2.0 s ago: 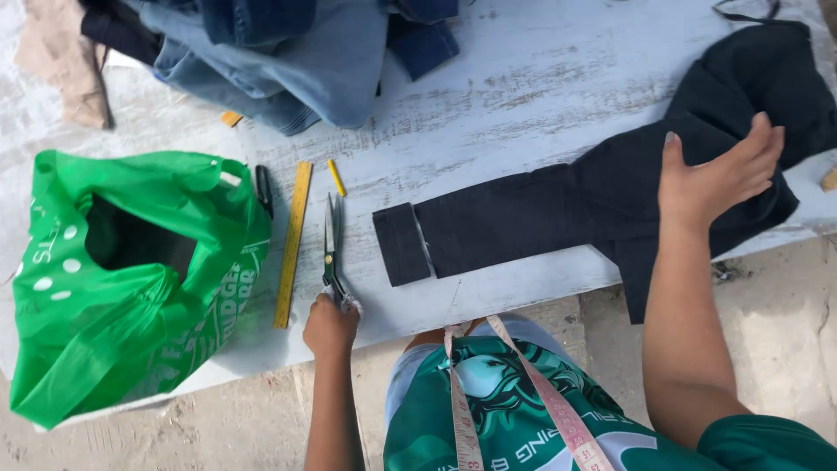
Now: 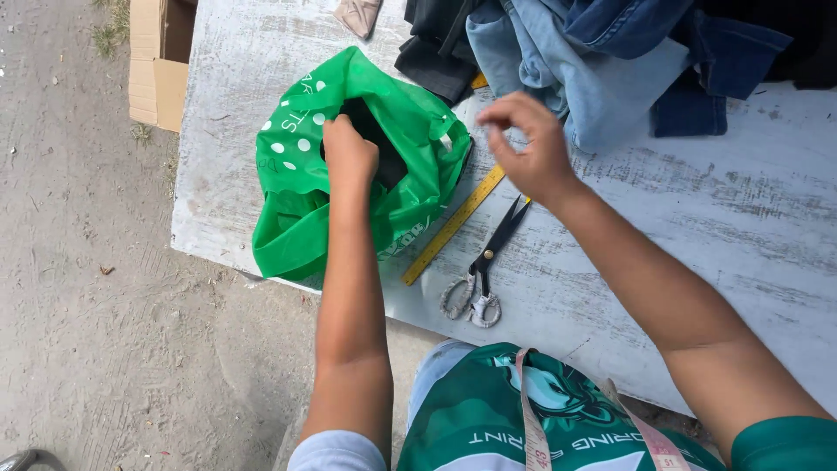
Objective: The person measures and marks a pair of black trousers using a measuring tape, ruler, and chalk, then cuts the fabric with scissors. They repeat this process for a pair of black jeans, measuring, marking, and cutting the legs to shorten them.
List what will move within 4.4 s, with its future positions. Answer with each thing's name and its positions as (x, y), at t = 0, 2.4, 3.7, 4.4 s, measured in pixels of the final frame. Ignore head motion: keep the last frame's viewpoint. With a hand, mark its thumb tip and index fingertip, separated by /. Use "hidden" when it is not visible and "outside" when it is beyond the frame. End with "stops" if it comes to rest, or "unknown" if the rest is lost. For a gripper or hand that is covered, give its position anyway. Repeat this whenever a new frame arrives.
black jeans: (374, 141) outside outside (799, 272)
green shopping bag: (360, 167) (302, 157) stops
left hand: (357, 137)/(357, 116) outside (654, 241)/(645, 231) (668, 308)/(675, 303)
right hand: (514, 112)/(505, 106) outside unknown

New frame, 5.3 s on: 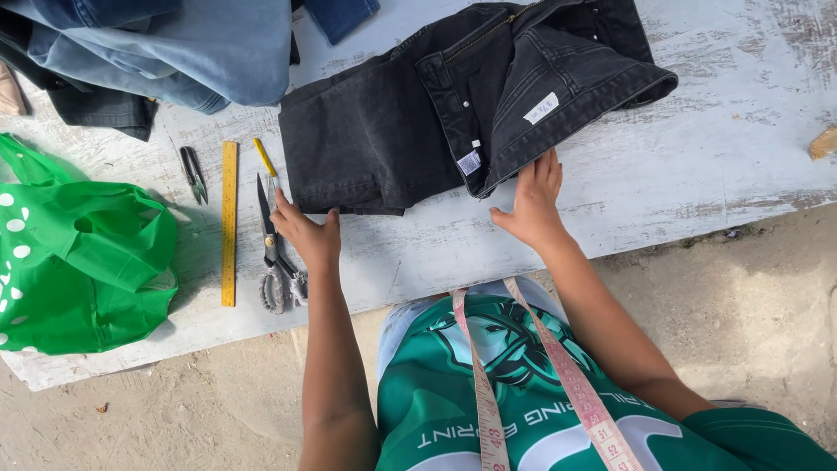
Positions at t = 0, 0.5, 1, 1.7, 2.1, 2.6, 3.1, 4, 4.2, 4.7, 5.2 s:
black jeans: (464, 111) (492, 53) (598, 71) (528, 124) (525, 126) (506, 144) (463, 177) (519, 143) (552, 114) (515, 77) (568, 72)
large tailor scissors: (272, 246) (272, 246) (272, 246) (272, 246) (272, 246) (272, 246) (272, 246) (272, 246) (272, 246) (272, 246) (246, 218)
left hand: (333, 213)/(283, 192) (222, 144)/(210, 130) (373, 220)/(394, 197) (280, 224)/(275, 202) (341, 182)/(330, 157) (250, 233)/(263, 221) (275, 298)/(219, 281) (235, 298)/(239, 314) (264, 268)/(272, 284) (257, 17)/outside (266, 234)/(252, 236)

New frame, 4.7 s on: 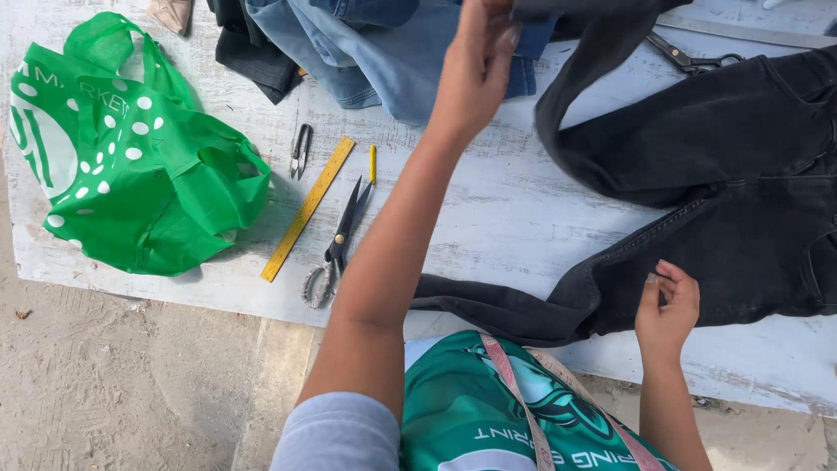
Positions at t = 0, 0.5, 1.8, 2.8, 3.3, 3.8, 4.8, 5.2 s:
black jeans: (700, 209) (675, 204) (616, 301) (602, 302) (606, 288) (550, 293) (469, 261) (469, 261)
large tailor scissors: (339, 242) (332, 203) (295, 161) stops
yellow ruler: (307, 209) (306, 205) (279, 155) stops
left hand: (490, 61)/(487, 37) (336, 223)/(323, 220) (314, 223)/(307, 218) (340, 204)/(344, 197) (348, 202)/(347, 195) (380, 201)/(379, 190) (356, 195)/(336, 187) (320, 206)/(307, 201)
right hand: (653, 277)/(657, 263) (570, 322)/(585, 297) (707, 336)/(674, 307) (680, 294)/(699, 309) (682, 325)/(691, 337) (432, 274)/(438, 264) (371, 244)/(377, 215) (358, 253)/(373, 211)

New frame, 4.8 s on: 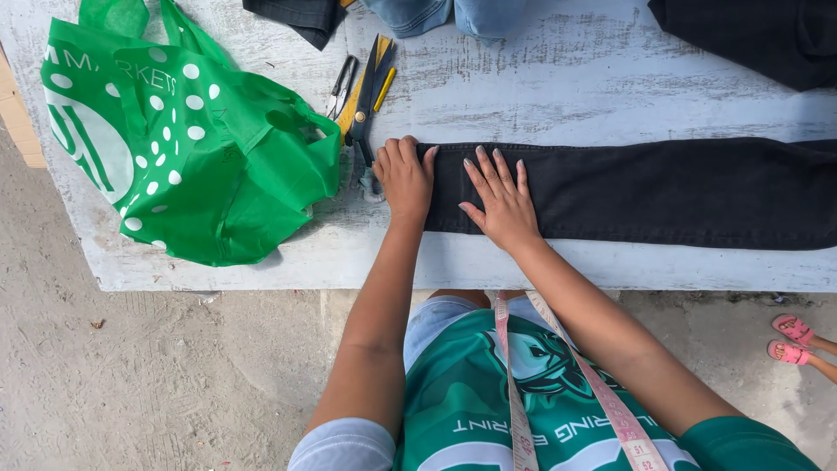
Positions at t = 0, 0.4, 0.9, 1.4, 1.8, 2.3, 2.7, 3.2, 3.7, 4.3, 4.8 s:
yellow chalk stick: (385, 89) (385, 89) (385, 89) (401, 125) (416, 157) hidden hidden hidden hidden hidden (467, 180)
pink and white measuring tape: (599, 386) (599, 386) (599, 386) (603, 382) (661, 304) (487, 350) (485, 327) (487, 310) (477, 308) (474, 315) (484, 332)
left hand: (433, 150)/(411, 144) (401, 168)/(388, 165) (407, 161)/(400, 160) (383, 82)/(389, 79) (416, 123)/(421, 118) (447, 194)/(451, 192) (425, 193)/(421, 193) (424, 191)/(421, 187) (402, 195)/(402, 184) (404, 192)/(390, 178) (457, 177)/(463, 175)
right hand: (465, 200)/(468, 166) (451, 212)/(460, 162) (447, 205)/(440, 169) (536, 318)/(537, 319) (540, 266)/(538, 251) (474, 244)/(477, 236) (472, 224)/(464, 213) (468, 219)/(459, 194) (465, 222)/(445, 195) (468, 224)/(446, 197) (471, 224)/(449, 201)

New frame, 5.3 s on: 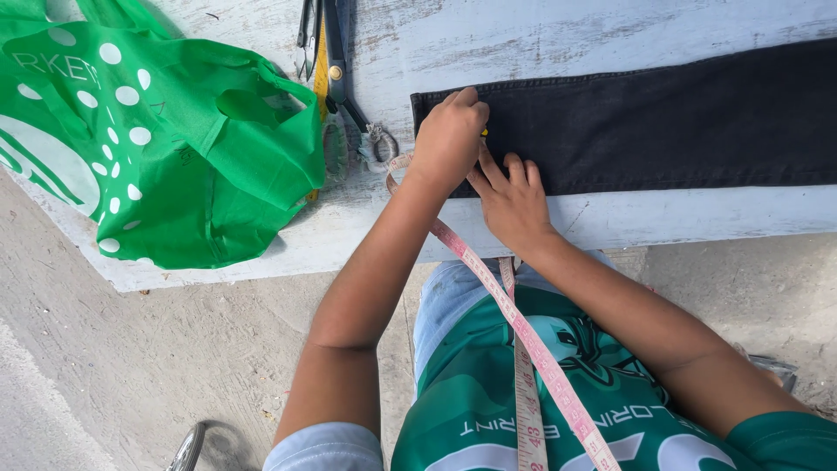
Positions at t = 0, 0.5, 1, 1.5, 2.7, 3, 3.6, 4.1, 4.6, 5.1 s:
green shopping bag: (160, 137) (160, 137) (152, 144) (141, 178) (173, 243) stops
yellow ruler: (320, 79) (322, 87) (325, 72) (275, 61) (496, 148) (497, 149) (494, 156) (496, 174) stops
yellow chalk stick: (484, 132) (353, 169) hidden hidden hidden hidden hidden (470, 146) (480, 83) (484, 162)
pink and white measuring tape: (519, 324) (520, 339) (564, 392) stops
left hand: (477, 127)/(479, 124) (319, 113)/(350, 150) (322, 96)/(312, 85) (320, 113)/(306, 107) (498, 229)/(487, 196) (496, 238)/(487, 201) (493, 252)/(485, 216) (467, 170)/(463, 152) (477, 98)/(477, 112) (483, 179)/(481, 180)
right hand: (488, 186)/(463, 166) (444, 230)/(418, 200) (475, 271)/(452, 259) (476, 162)/(472, 120) (495, 181)/(493, 121) (494, 180)/(496, 120) (492, 180)/(494, 119) (497, 179)/(495, 119) stops

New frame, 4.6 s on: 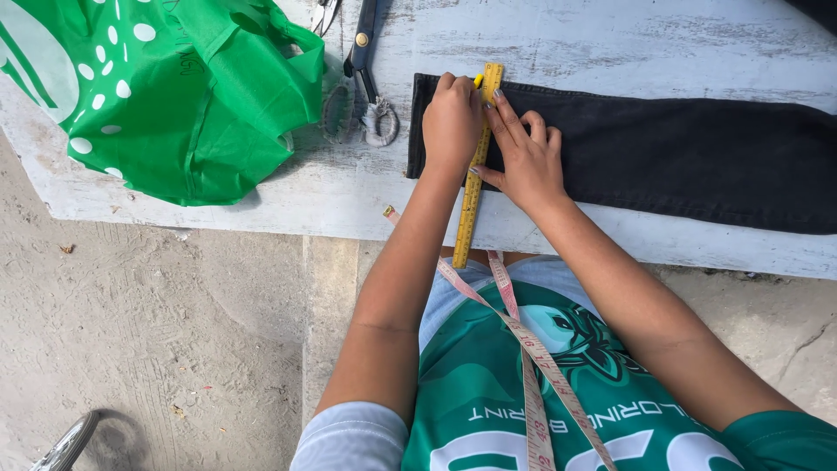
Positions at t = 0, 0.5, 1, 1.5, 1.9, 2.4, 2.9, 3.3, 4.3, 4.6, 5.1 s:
large tailor scissors: (361, 48) (361, 48) (361, 48) (361, 48) (361, 48) (361, 48) (361, 48) (363, 51) (442, 253) (450, 239) (453, 234)
yellow ruler: (477, 165) (479, 166) (477, 166) (478, 168) (475, 169) (477, 168) (478, 168) (534, 174) stops
yellow chalk stick: (477, 81) (468, 154) (471, 105) (448, 98) (467, 105) (471, 112) (446, 161) (445, 43) stops
left hand: (474, 88)/(471, 102) (465, 166)/(463, 166) (464, 117)/(463, 112) (448, 114)/(444, 104) (459, 123)/(461, 105) (459, 129)/(463, 126) (442, 185)/(443, 182) (376, 121)/(344, 103) (445, 320)/(440, 308) (456, 296)/(448, 287) (464, 282)/(458, 283)
right hand: (479, 165)/(489, 106) (480, 165)/(489, 108) (480, 168)/(488, 108) (479, 169)/(488, 110) (478, 170)/(487, 109) (478, 170)/(487, 109) (475, 173)/(487, 115) (510, 178)/(517, 163) (487, 178)/(502, 115) stops

